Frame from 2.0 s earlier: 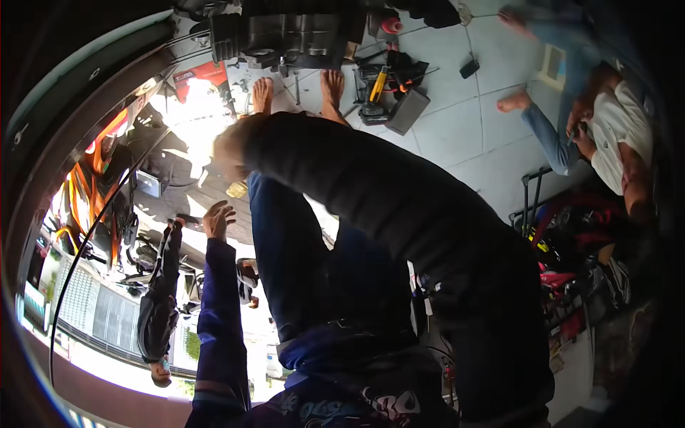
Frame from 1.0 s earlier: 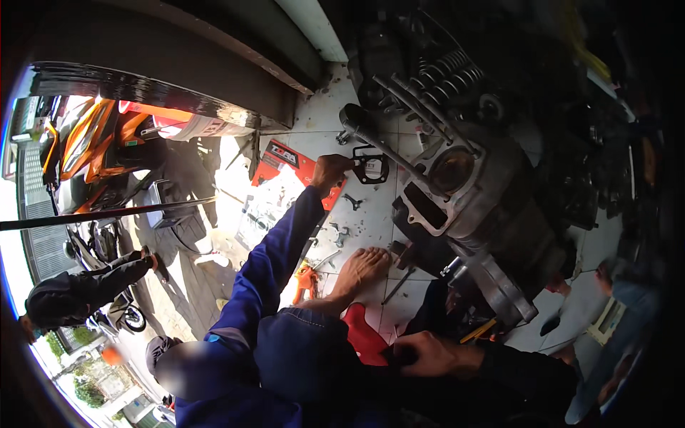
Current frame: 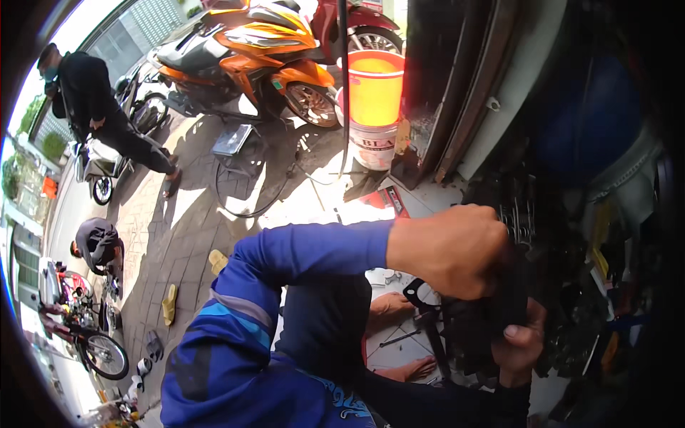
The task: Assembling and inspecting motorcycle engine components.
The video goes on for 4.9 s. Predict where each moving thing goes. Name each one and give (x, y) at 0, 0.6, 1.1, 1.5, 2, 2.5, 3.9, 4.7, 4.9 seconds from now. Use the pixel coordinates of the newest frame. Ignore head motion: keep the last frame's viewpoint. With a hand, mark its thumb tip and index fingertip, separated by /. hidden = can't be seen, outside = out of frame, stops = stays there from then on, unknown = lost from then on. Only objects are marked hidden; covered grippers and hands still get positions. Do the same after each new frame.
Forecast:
black cylinder head gasket: (430, 293) (438, 296) (444, 297) (454, 274) (440, 299) (456, 262) (450, 269) (454, 264) (453, 263)
black cloth rag: (507, 294) (507, 292) (487, 291) (502, 308) (474, 306) (497, 314) (462, 305) (465, 298) (471, 295)
left hand: (482, 281)/(479, 269) (475, 269)/(472, 260) (477, 270)/(478, 270) (473, 236)/(471, 237) (477, 268)/(475, 265) (480, 222)/(478, 224) (481, 235)/(479, 237) (479, 237)/(474, 233) (475, 235)/(470, 230)
right hand: (505, 336)/(510, 292) (516, 284)/(522, 267) (493, 295)/(497, 279) (527, 293)/(529, 283) (475, 296)/(479, 281) (520, 309)/(509, 285) (477, 283)/(471, 280) (474, 284)/(468, 282) (474, 287)/(468, 290)

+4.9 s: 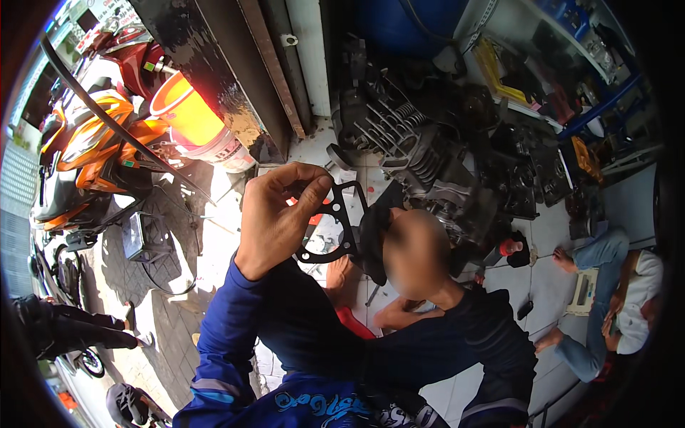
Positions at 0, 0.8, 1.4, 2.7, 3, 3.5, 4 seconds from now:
black cylinder head gasket: (330, 224) (332, 212) (327, 202) (348, 182) (363, 195) (373, 177) (387, 150)
black cloth rag: (376, 235) (380, 233) (401, 232) (405, 231) (401, 209) (422, 202) (412, 206)
left hand: (327, 184)/(323, 180) (313, 171)/(314, 170) (297, 158)/(301, 159) (299, 152)/(309, 147) (334, 173)/(336, 169) (320, 166)/(326, 165) (340, 174)/(345, 171)
right hand: (371, 228)/(369, 232) (390, 212)/(377, 216) (409, 215)/(402, 214) (415, 208)/(401, 188) (407, 189)/(398, 182) (436, 185)/(426, 178) (432, 187)/(423, 170)

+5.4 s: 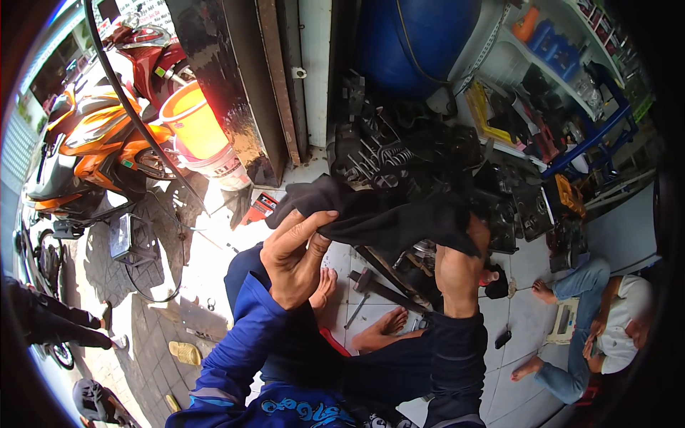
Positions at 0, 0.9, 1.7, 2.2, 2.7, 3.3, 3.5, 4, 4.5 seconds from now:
black cylinder head gasket: hidden hidden (362, 195) (376, 214) (382, 209) (389, 204) (368, 210) (363, 212) (374, 214)
black cloth rag: (380, 217) (377, 233) (372, 241) (367, 236) (379, 226) (349, 238) (371, 251) (370, 251) (383, 249)
left hand: (331, 230)/(330, 212) (350, 215)/(315, 176) (358, 228)/(312, 183) (370, 239)/(317, 167) (328, 249)/(306, 175) (330, 226)/(300, 216) (358, 240)/(327, 180) (351, 245)/(340, 201) (353, 244)/(342, 208)
right hand: (446, 216)/(435, 209) (403, 233)/(393, 225) (382, 246)/(382, 235) (389, 254)/(385, 245) (416, 235)/(409, 230) (416, 236)/(413, 226) (388, 259)/(384, 242) (395, 249)/(389, 244) (412, 239)/(408, 238)

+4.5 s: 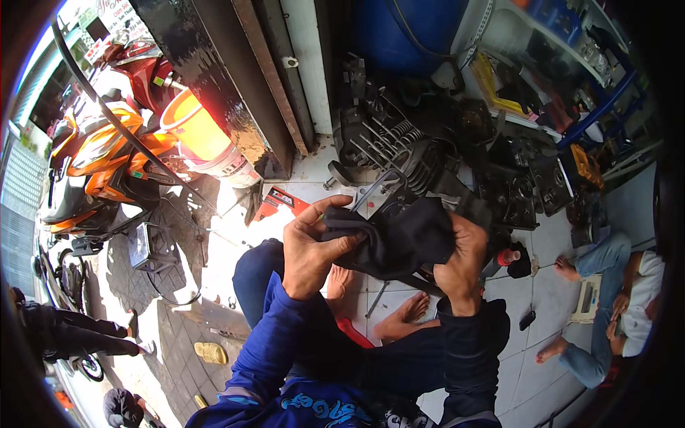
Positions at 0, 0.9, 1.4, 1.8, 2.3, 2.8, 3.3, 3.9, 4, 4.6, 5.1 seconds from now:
black cylinder head gasket: (379, 200) (387, 209) (405, 197) (352, 175) (374, 183) (379, 187) (385, 198) (399, 251) (402, 250) (438, 210) (392, 110)
black cloth rag: (391, 238) (398, 245) (413, 233) (398, 217) (384, 232) (393, 229) (403, 230) (337, 227) (350, 231) (338, 255) (319, 244)
left hand: (359, 234)/(346, 196) (369, 255)/(360, 201) (375, 241)/(364, 197) (329, 213)/(314, 186) (356, 229)/(342, 197) (366, 236)/(354, 204) (366, 240)/(356, 206) (339, 263)/(353, 235) (340, 266)/(352, 236) (343, 287)/(350, 256) (361, 126)/(360, 114)
right hand: (420, 225)/(417, 224) (412, 233)/(411, 217) (438, 225)/(439, 197) (459, 225)/(453, 208) (403, 229)/(395, 234) (401, 226)/(398, 214) (438, 208)/(433, 195) (429, 245)/(426, 257) (434, 246)/(435, 258) (470, 212)/(467, 220) (427, 94)/(427, 107)

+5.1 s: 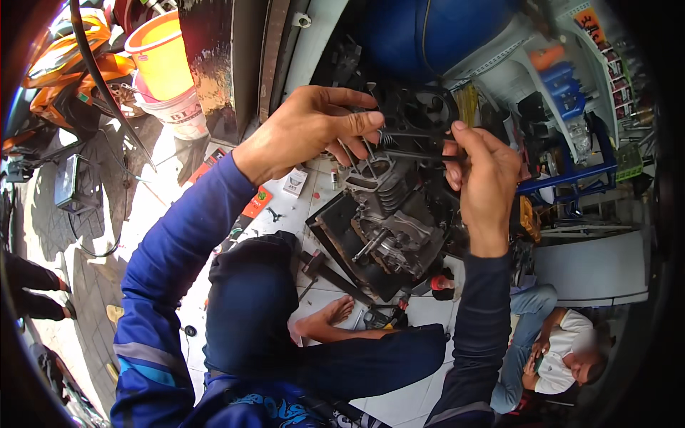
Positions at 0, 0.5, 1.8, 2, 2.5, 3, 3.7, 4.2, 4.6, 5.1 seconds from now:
black cylinder head gasket: (415, 125) (361, 123) (358, 137) (358, 137) (357, 133) stops
left hand: (380, 130)/(371, 111) (332, 119)/(338, 112) (331, 134)/(343, 129) (332, 137)/(342, 130) (327, 130)/(339, 122) (331, 132)/(340, 129) (333, 128)/(340, 124) (331, 129)/(340, 126) (333, 132)/(340, 125) (334, 134)/(339, 131)
right hand: (459, 127)/(451, 137) (386, 108)/(385, 117) (380, 121)/(379, 114) (380, 123)/(379, 116) (379, 120)/(377, 112) (374, 115)/(376, 110) (386, 120)/(382, 114) (381, 125)/(373, 114) (383, 121)/(373, 112) (383, 124)/(374, 118)

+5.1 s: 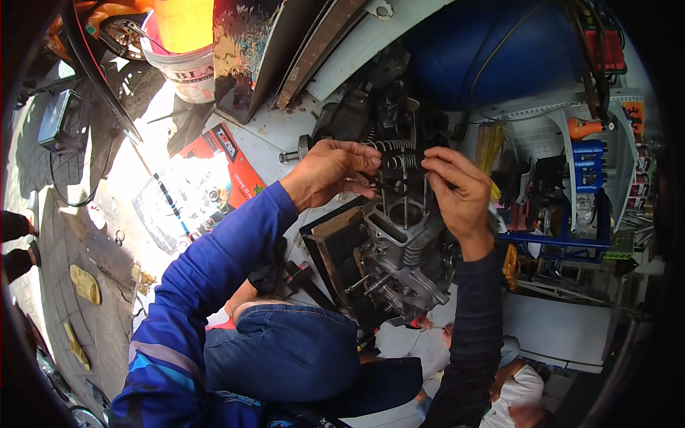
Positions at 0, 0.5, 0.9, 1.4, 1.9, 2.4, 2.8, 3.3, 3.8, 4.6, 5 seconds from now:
left hand: (373, 161)/(379, 157) (393, 168)/(397, 153) (412, 164)/(418, 151) (400, 148)/(406, 142) (372, 156)/(379, 148) (372, 152)/(377, 146) (371, 158)/(377, 147) (370, 160)/(376, 152) (372, 166)/(378, 156) (397, 145)/(404, 156) (396, 144)/(407, 156)

